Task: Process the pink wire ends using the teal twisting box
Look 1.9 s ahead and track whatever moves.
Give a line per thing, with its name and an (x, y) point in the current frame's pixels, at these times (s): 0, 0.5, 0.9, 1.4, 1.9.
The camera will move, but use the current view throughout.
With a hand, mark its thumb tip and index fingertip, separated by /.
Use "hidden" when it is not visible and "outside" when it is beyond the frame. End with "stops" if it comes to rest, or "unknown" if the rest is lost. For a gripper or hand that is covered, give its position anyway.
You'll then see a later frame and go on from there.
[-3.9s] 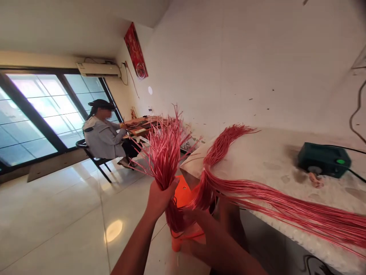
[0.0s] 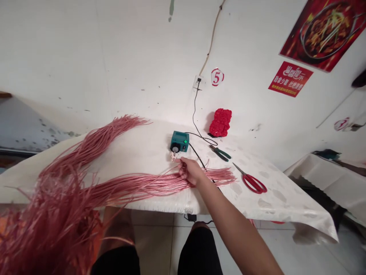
bundle of pink wires: hidden hidden (68, 238) (71, 244) (92, 238)
right hand: (181, 157)/(178, 163) (184, 201)/(181, 206) unknown

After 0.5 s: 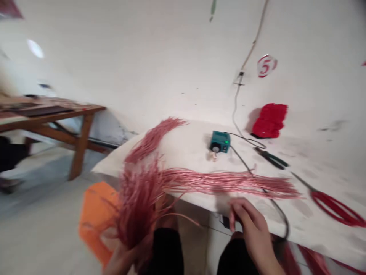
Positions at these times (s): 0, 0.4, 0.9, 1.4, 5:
bundle of pink wires: hidden (137, 208) (139, 213) (150, 213) (151, 219)

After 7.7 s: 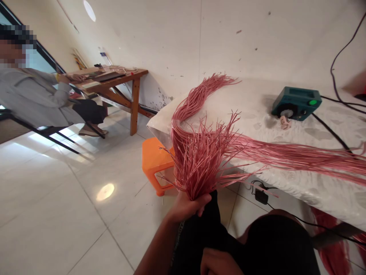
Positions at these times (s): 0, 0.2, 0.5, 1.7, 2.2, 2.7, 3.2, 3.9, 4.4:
bundle of pink wires: (194, 162) (194, 161) (197, 164) (185, 158) (183, 157) (183, 157) (183, 158) (181, 159) (175, 160)
left hand: (214, 194)/(204, 203) (209, 193)/(206, 200) (208, 193)/(206, 203) (191, 180)/(195, 199) (189, 179)/(197, 188) (187, 181)/(197, 191) (187, 181)/(198, 188) (185, 181)/(200, 201) (177, 178)/(194, 191)

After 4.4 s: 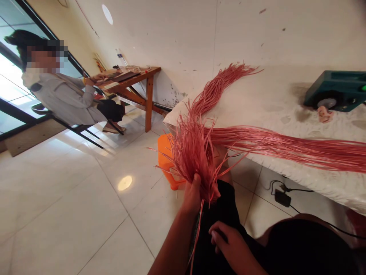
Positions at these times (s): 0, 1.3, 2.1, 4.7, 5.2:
bundle of pink wires: (193, 155) hidden (203, 155) (221, 136) (221, 136)
single pink wire: hidden hidden hidden (301, 134) (309, 129)

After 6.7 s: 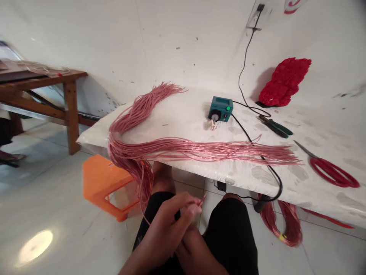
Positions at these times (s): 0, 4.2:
left hand: (192, 202)/(198, 204) (202, 201)/(205, 201)

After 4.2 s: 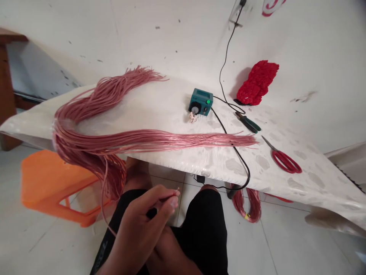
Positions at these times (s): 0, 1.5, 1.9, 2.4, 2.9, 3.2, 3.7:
single pink wire: (167, 198) (177, 226) (177, 228) (177, 233) (176, 235) (175, 232) (175, 231)
left hand: (174, 199)/(178, 198) (173, 227)/(177, 238) (173, 230)/(175, 238) (170, 237)/(173, 248) (169, 236)/(172, 245) (167, 232)/(172, 242) (166, 233)/(171, 240)

